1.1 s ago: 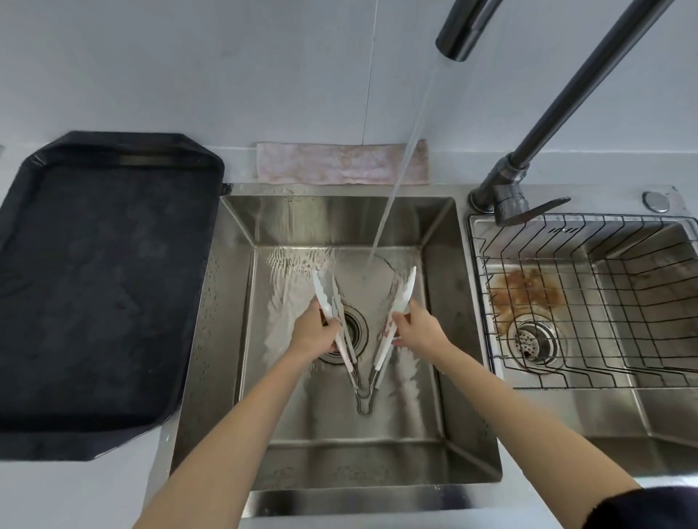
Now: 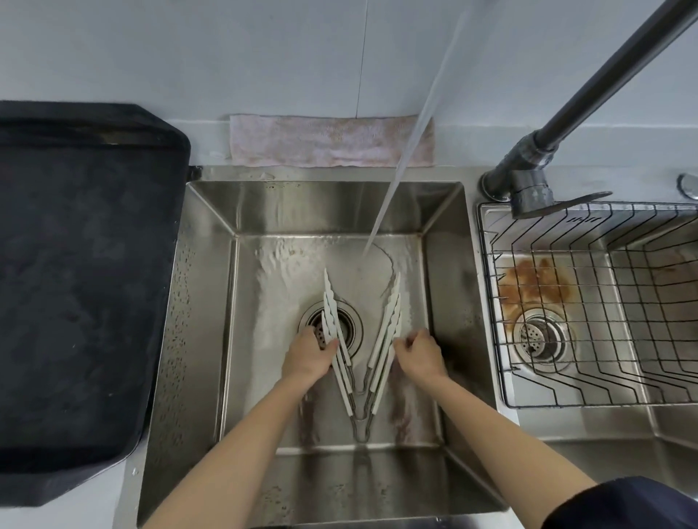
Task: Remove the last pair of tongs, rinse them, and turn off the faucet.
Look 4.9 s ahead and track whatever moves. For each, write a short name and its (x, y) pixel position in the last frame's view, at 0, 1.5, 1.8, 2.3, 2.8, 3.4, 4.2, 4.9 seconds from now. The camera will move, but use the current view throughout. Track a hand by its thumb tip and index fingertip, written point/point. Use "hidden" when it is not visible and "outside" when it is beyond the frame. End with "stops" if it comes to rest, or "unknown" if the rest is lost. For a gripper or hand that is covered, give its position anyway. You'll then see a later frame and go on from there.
bunch of white tongs: (361, 349) (404, 249) (416, 240) (431, 245) (443, 240) (397, 226) (359, 262) (372, 254)
left hand: (336, 336)/(316, 329) (393, 237)/(389, 230) (406, 166)/(402, 166) (431, 120)/(422, 152) (455, 90)/(471, 15) (373, 186)/(357, 170) (323, 212)/(324, 207) (349, 172)/(345, 200)
right hand: (394, 335)/(406, 342) (422, 243)/(436, 233) (441, 215)/(451, 211) (445, 223)/(451, 217) (458, 214)/(464, 214) (425, 203)/(437, 201) (408, 90)/(399, 80) (427, 151)/(427, 158)

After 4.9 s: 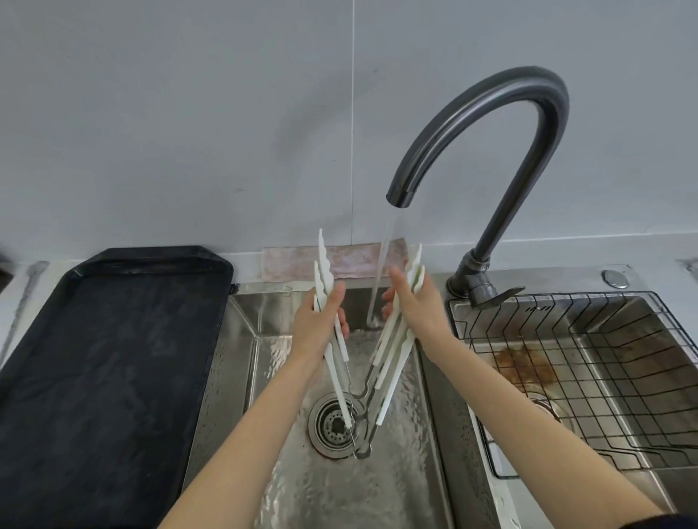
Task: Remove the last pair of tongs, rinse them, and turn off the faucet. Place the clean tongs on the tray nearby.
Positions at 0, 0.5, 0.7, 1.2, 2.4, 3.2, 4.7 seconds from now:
bunch of white tongs: (363, 338) (371, 342) (369, 339) (368, 341) (360, 388) (274, 398) (169, 345)
dark metal faucet handle: (499, 297) (504, 294) (501, 293) (500, 280) (491, 286) stops
left hand: (343, 282)/(341, 300) (343, 291)/(339, 298) (340, 289)/(336, 296) (337, 288)/(333, 294) (344, 386)/(335, 360) (253, 381)/(240, 361) (150, 326)/(137, 314)
right hand: (392, 266)/(397, 270) (503, 292)/(514, 279) (505, 286)/(506, 271) (487, 274)/(518, 268) (378, 371)/(390, 361) (294, 363)/(302, 372) (180, 322)/(212, 288)

